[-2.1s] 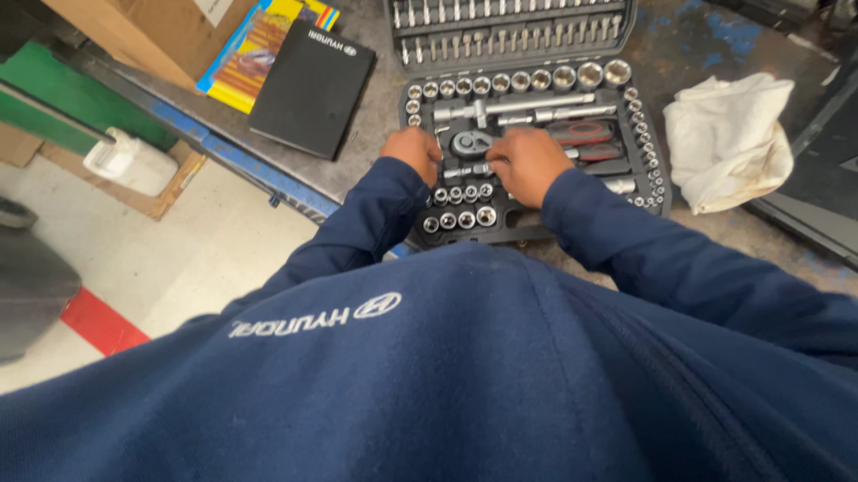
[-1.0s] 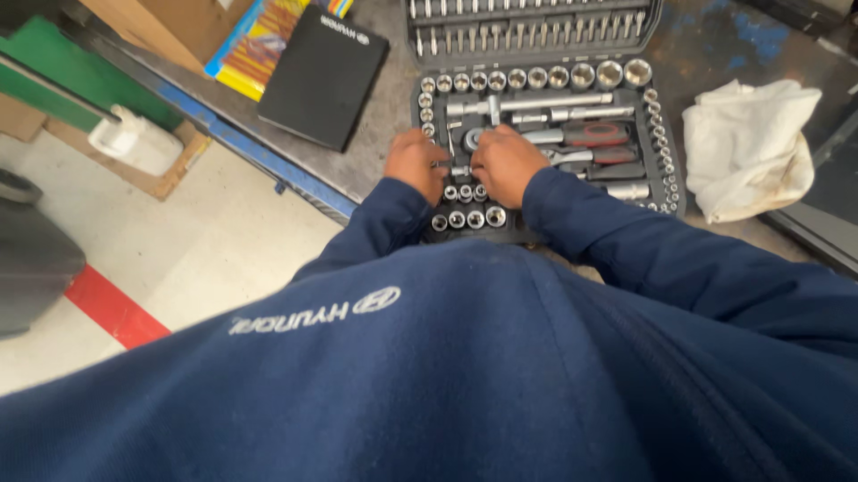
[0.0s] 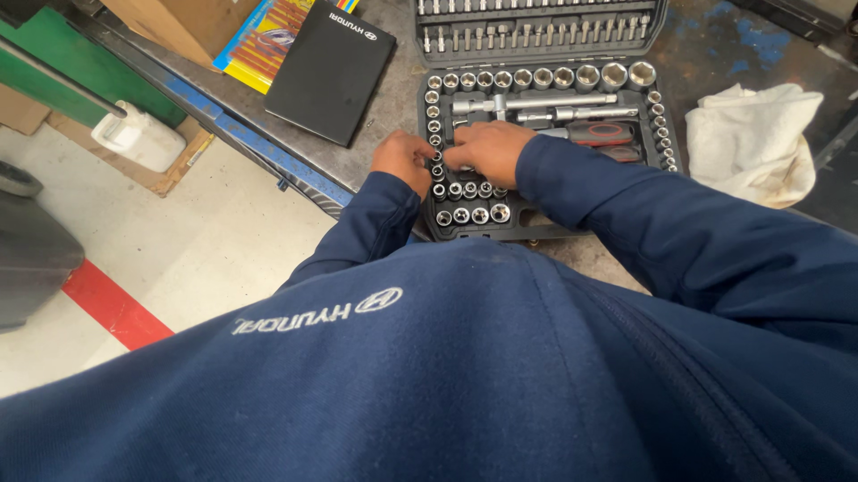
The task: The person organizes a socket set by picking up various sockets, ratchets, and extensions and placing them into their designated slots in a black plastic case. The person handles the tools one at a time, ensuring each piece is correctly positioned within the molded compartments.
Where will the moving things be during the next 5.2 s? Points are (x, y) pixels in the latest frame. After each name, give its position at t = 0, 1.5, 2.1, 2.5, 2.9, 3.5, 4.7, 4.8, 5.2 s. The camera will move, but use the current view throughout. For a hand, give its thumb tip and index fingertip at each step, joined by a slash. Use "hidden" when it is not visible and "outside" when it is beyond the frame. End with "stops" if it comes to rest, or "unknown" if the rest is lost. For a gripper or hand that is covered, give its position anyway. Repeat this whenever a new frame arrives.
small chrome socket adapter: hidden (471, 122) (466, 158) (459, 161) (467, 159) (469, 158) stops
left hand: (416, 164)/(430, 156) (417, 164)/(429, 156) (437, 153)/(449, 146) (443, 160)/(457, 153) (450, 168)/(460, 160) (454, 174)/(455, 167) (432, 139)/(442, 140) (426, 139)/(434, 140) (449, 141)/(455, 140)
right hand: (480, 165)/(458, 168) (473, 135)/(469, 123) (472, 164)/(477, 155) (467, 160)/(472, 152) (476, 160)/(472, 151) (487, 164)/(485, 157) (526, 131)/(532, 128) (538, 132)/(541, 129) (540, 143)/(541, 135)

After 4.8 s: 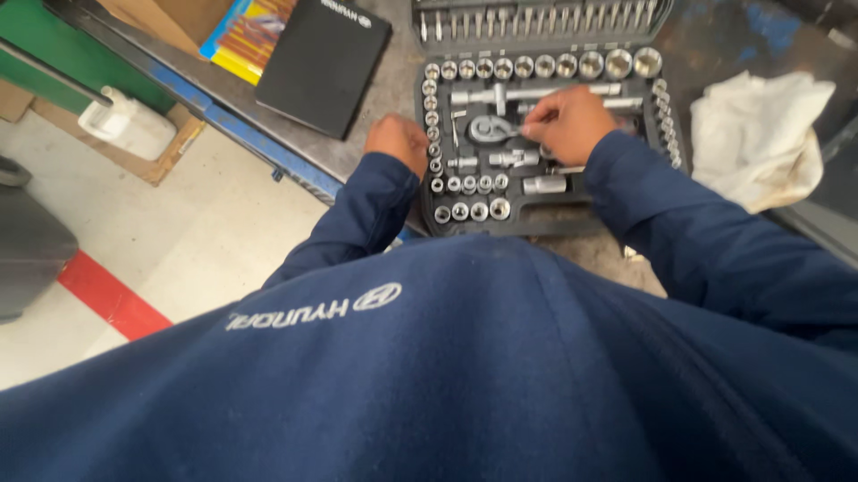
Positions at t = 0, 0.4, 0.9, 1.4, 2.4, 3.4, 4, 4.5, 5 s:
chrome universal joint: (513, 158) (513, 158) (507, 157) (519, 151) (525, 133) (510, 151) (505, 158) (493, 161) (498, 160)
left hand: (413, 143)/(421, 145) (437, 145)/(442, 144) (485, 168)/(483, 150) (486, 166)/(486, 149) (500, 134)/(497, 116) (478, 155)/(481, 149) (470, 155)/(479, 150) (462, 152)/(470, 146) (471, 163)/(479, 154)
right hand: (527, 135)/(530, 132) (530, 146)/(530, 137) (561, 141)/(557, 129) (531, 157)/(534, 143) (529, 132)/(533, 121) (523, 150)/(518, 140) (525, 154)/(517, 146) (495, 165)/(486, 154) (518, 153)/(509, 139)

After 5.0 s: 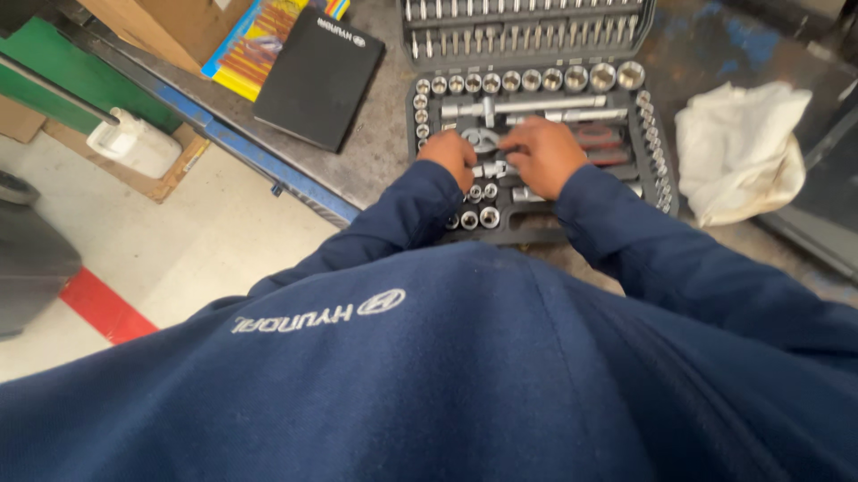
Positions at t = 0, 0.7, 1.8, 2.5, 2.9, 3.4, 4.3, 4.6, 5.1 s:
right hand: (512, 163)/(503, 149) (514, 167)/(505, 159) (493, 178)/(486, 162) (497, 172)/(494, 163) (498, 174)/(496, 167) (527, 154)/(523, 145) (521, 171)/(513, 165) stops

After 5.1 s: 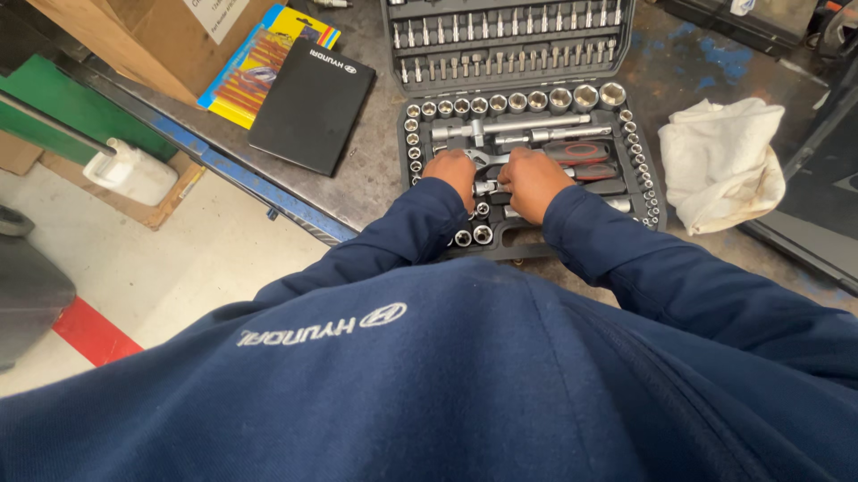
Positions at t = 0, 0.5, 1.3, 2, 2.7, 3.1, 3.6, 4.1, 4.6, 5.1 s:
small ratchet with red and black handle: (572, 171) (551, 178) (555, 175) (549, 179) (545, 181) stops
left hand: (464, 196)/(466, 181) (505, 185)/(505, 176) (518, 187)/(517, 176) (508, 182)/(508, 170) (518, 196)/(518, 175) (511, 190)/(519, 182) (513, 193)/(521, 178) (513, 196)/(518, 182) (513, 196)/(518, 182) (511, 192)/(517, 174)
right hand: (507, 189)/(502, 182) (553, 180)/(548, 164) (539, 188)/(540, 176) (538, 185)/(540, 177) (538, 175)/(537, 168) (532, 188)/(533, 179) (532, 187)/(538, 184) (537, 183)/(537, 176) (535, 181)/(534, 173) (530, 189)/(531, 180)

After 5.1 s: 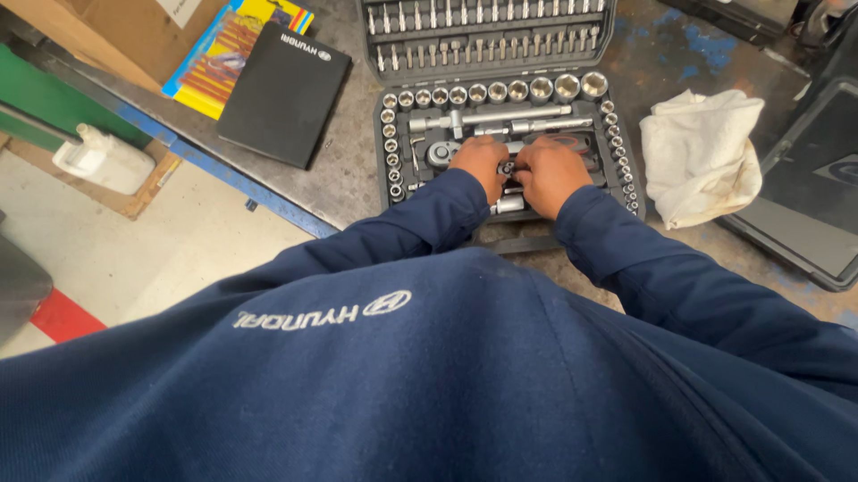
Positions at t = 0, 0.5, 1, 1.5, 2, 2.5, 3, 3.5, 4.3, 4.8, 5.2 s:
small ratchet with red and black handle: (528, 167) (527, 168) (526, 172) (515, 173) (504, 177) (504, 179) (505, 176) (524, 176) stops
left hand: (500, 181)/(506, 163) (499, 181)/(504, 165) (497, 184)/(503, 169) (488, 191)/(495, 167) (482, 204)/(485, 175) (479, 207)/(488, 179) (452, 168)/(454, 153) (392, 109)/(386, 93) (391, 108)/(399, 96) (386, 109)/(397, 92) (390, 113)/(388, 99)
right hand: (519, 177)/(520, 169) (519, 178)/(521, 174) (520, 172)/(519, 167) (508, 178)/(506, 167) (499, 185)/(503, 181) (499, 180)/(502, 175) (503, 173)/(505, 170) (517, 174)/(519, 170) (521, 175)/(525, 172) stops

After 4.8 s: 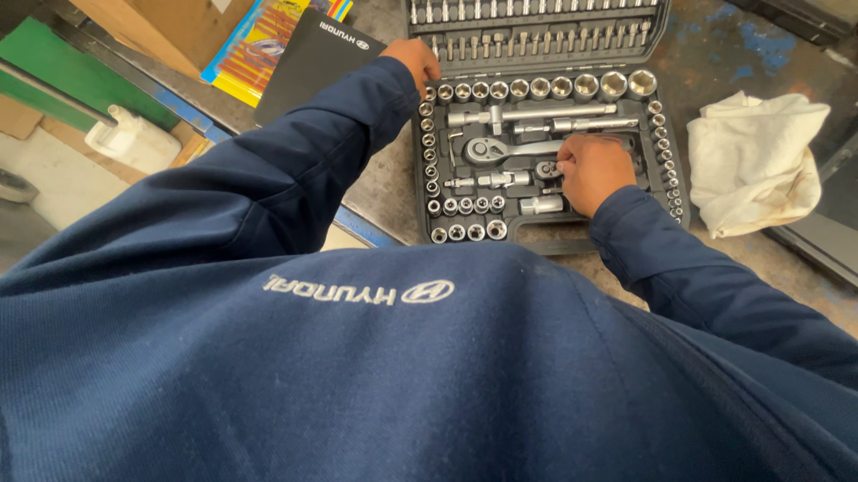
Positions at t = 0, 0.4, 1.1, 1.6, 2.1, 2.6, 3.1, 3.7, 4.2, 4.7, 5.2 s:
left hand: (421, 91)/(432, 74) (424, 95)/(422, 81) (430, 93)/(419, 83) (433, 90)/(439, 87) (441, 95)/(435, 97) (450, 91)/(444, 87) (456, 97)/(454, 105) (455, 124)/(446, 116) (450, 155)/(449, 127) (450, 157)/(445, 135) (451, 151)/(448, 127)

